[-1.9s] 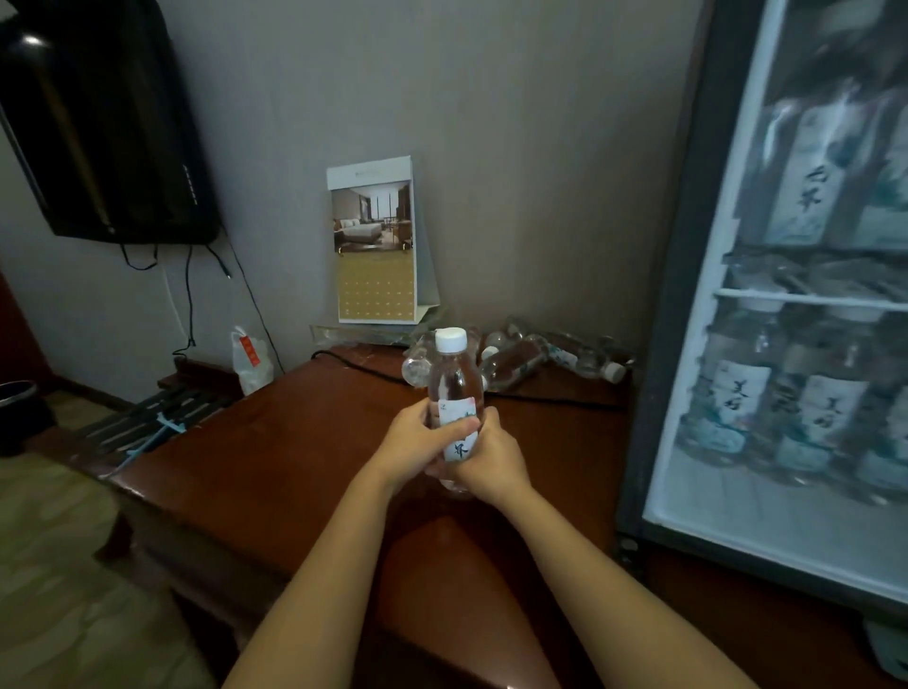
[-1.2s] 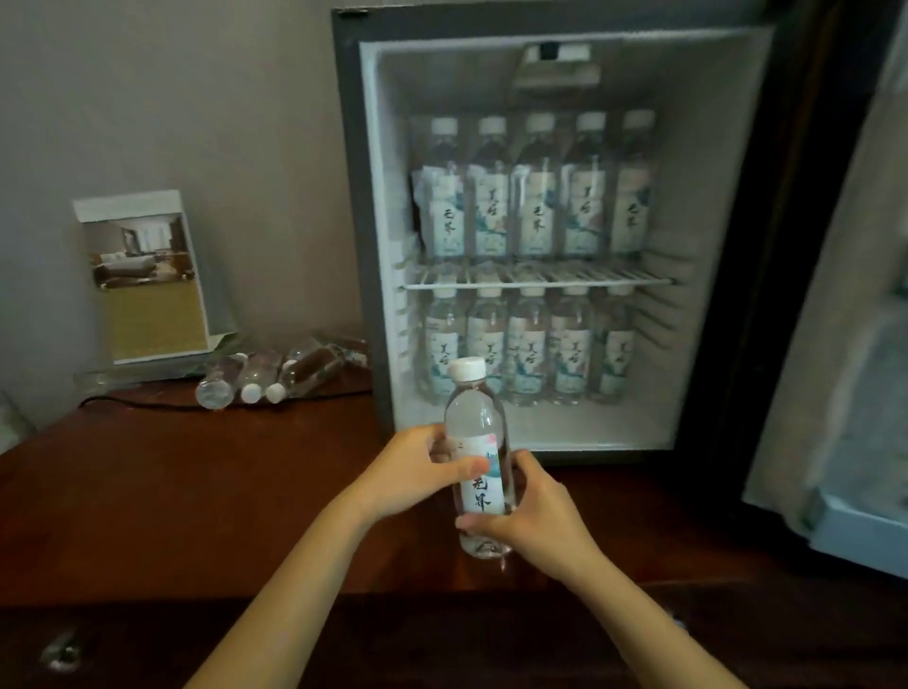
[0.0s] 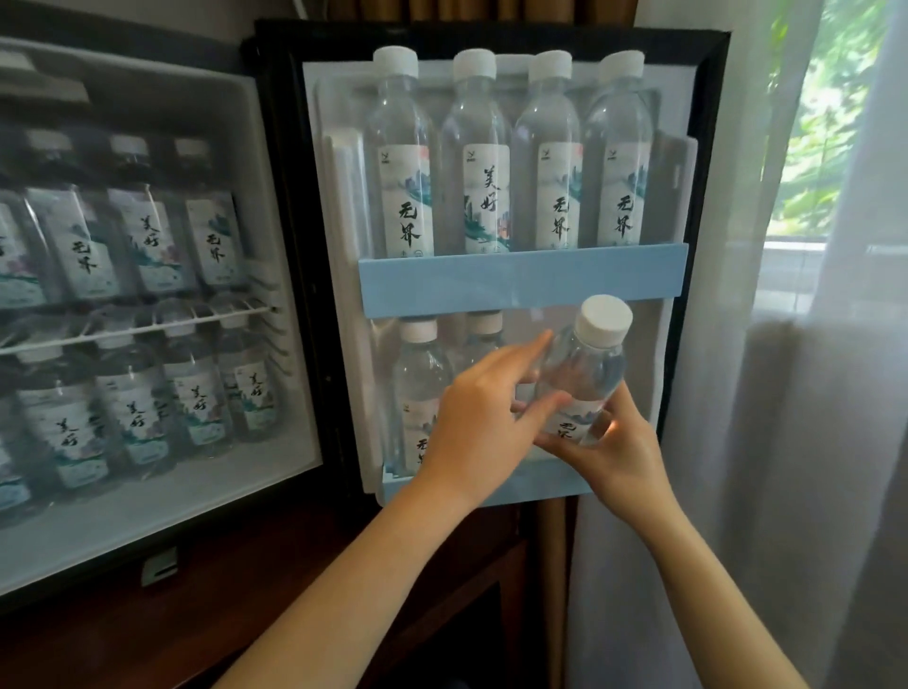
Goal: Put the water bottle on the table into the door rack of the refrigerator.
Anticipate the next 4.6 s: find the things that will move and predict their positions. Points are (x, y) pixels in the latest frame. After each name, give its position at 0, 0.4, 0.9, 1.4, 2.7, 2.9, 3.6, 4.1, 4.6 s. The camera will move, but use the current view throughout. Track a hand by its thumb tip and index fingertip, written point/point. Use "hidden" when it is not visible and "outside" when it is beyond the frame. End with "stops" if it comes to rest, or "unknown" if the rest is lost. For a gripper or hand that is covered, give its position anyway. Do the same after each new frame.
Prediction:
clear water bottle with white cap: (582, 381) (563, 384) (547, 391) (547, 394) (540, 398) stops
left hand: (568, 394)/(550, 323) (530, 390)/(542, 346) (489, 389)/(511, 359) (508, 373)/(514, 318) (281, 382)/(310, 379) (137, 436)/(161, 429) outside outside outside
right hand: (529, 440)/(567, 382) (522, 441)/(557, 401) (519, 444)/(560, 409) (511, 444)/(556, 384) (387, 432)/(370, 428) (247, 457)/(230, 461) outside outside outside

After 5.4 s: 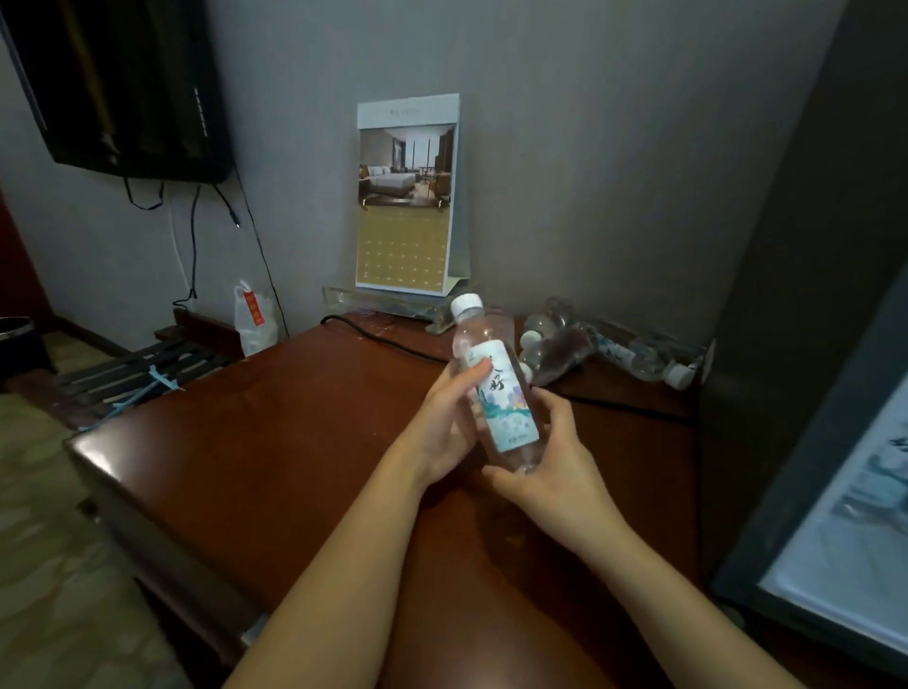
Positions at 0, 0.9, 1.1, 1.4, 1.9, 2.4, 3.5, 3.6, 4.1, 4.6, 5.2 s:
clear water bottle with white cap: (497, 386) (559, 459) (579, 508) outside hidden hidden hidden hidden hidden hidden hidden
left hand: (498, 369)/(502, 357) (600, 505)/(593, 448) (636, 577)/(603, 486) outside unknown
right hand: (480, 472)/(520, 385) (522, 564)/(553, 477) (529, 631)/(572, 520) outside unknown

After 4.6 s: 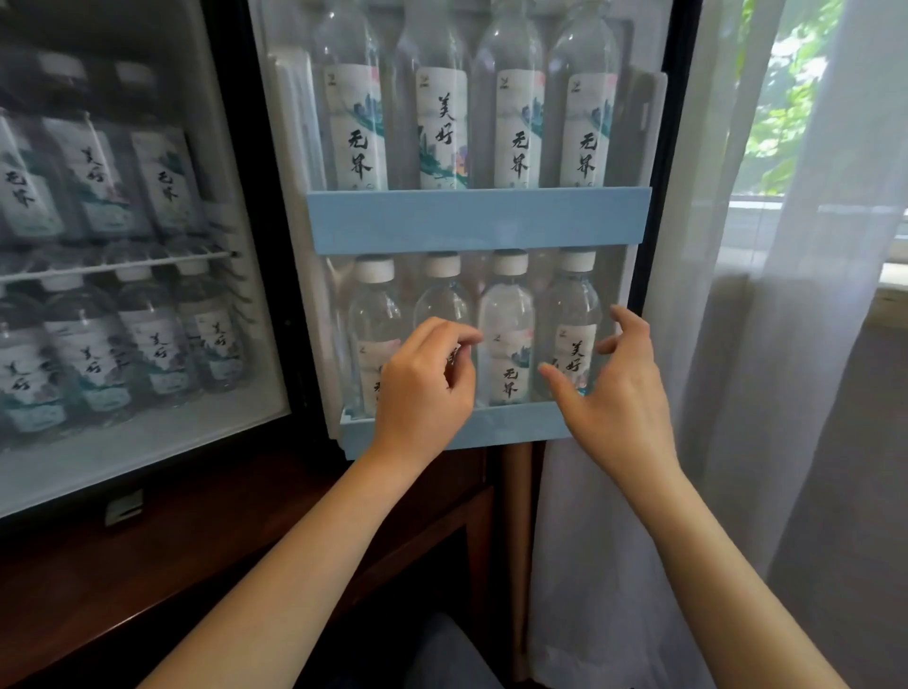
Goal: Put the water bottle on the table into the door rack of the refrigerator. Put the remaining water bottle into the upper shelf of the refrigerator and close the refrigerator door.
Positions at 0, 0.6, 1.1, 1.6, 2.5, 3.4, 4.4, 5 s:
clear water bottle with white cap: outside outside outside outside outside outside outside (44, 156)
left hand: (455, 345)/(469, 342) (87, 445)/(105, 430) outside outside outside outside outside (73, 189)/(31, 152)
right hand: (541, 367)/(609, 305) (170, 450)/(166, 445) outside outside outside outside outside (93, 256)/(77, 152)

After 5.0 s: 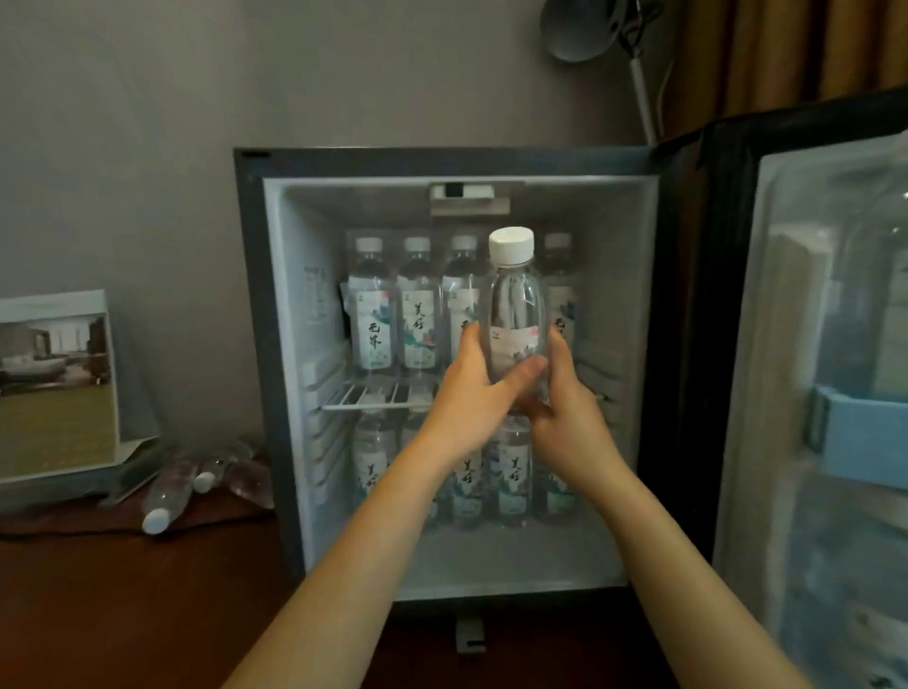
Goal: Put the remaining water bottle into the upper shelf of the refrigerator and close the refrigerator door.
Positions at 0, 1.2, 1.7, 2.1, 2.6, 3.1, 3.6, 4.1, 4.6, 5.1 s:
clear water bottle with white cap: (516, 321) (539, 310) (544, 309) stops
left hand: (542, 354)/(513, 319) (557, 339)/(524, 328) (555, 362)/(526, 343) (547, 360)/(528, 373) (453, 369)/(466, 360) (189, 476)/(209, 466) (154, 536)/(148, 510) (107, 544)/(95, 500) (118, 549)/(98, 502) (151, 504)/(104, 481)
right hand: (528, 403)/(538, 317) (524, 385)/(553, 319) (539, 383)/(547, 331) (536, 376)/(545, 333) (522, 408)/(518, 385) (292, 530)/(274, 530) (224, 558)/(215, 545) (152, 531)/(148, 515) (139, 488)/(147, 480) (112, 423)/(151, 426)

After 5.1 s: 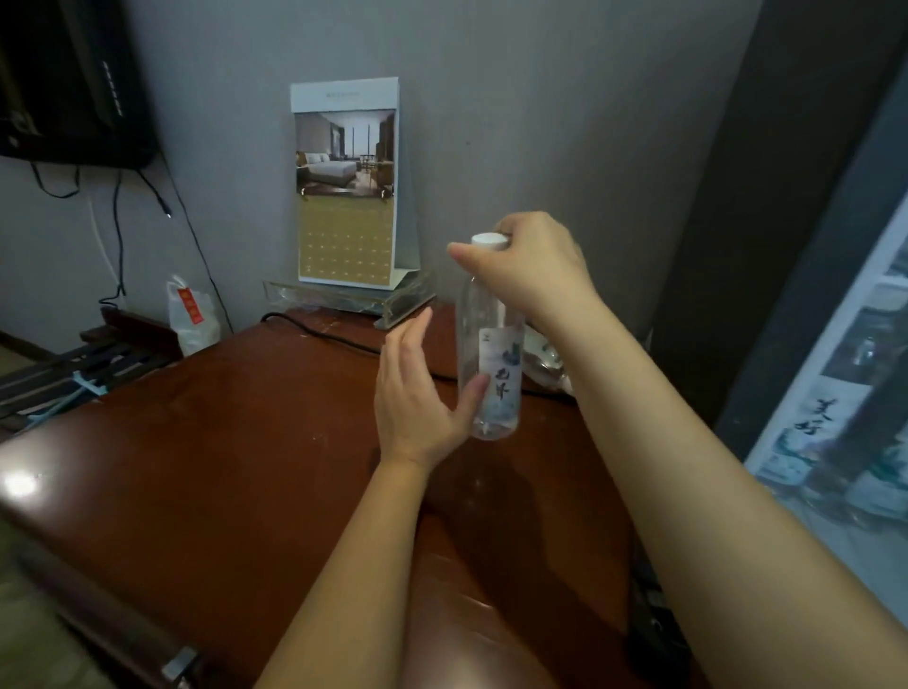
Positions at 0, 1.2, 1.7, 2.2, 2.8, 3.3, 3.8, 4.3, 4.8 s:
clear water bottle with white cap: (491, 341) (608, 405) outside outside outside outside outside stops
left hand: (481, 356)/(421, 309) (650, 530)/(622, 421) outside outside outside outside outside (503, 290)/(506, 280) (454, 368)/(441, 338)
right hand: (448, 235)/(481, 251) (772, 170)/(741, 220) unknown

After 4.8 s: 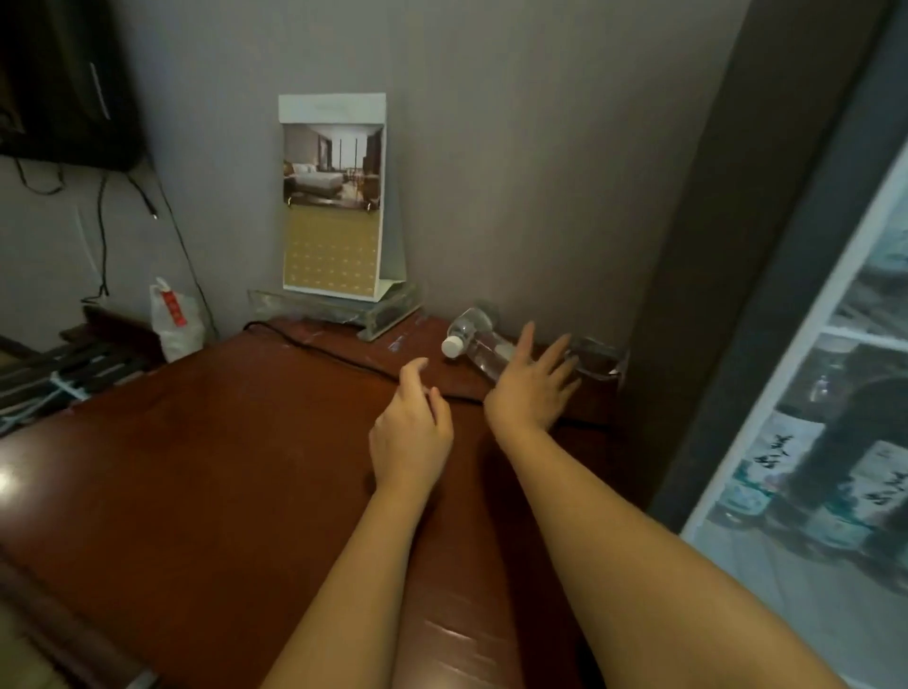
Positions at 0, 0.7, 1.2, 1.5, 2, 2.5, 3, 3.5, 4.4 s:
clear water bottle with white cap: (495, 357) (490, 363) (460, 370) (457, 401) (497, 462) outside outside outside outside
left hand: (429, 387)/(418, 357) (454, 418)/(445, 354) (490, 395)/(446, 373) (452, 385)/(483, 400) (473, 425)/(509, 448) outside/(899, 476) outside outside outside
right hand: (511, 375)/(534, 323) (506, 344)/(522, 358) (473, 281)/(498, 268) (487, 409)/(513, 377) (522, 537)/(554, 420) outside outside outside outside

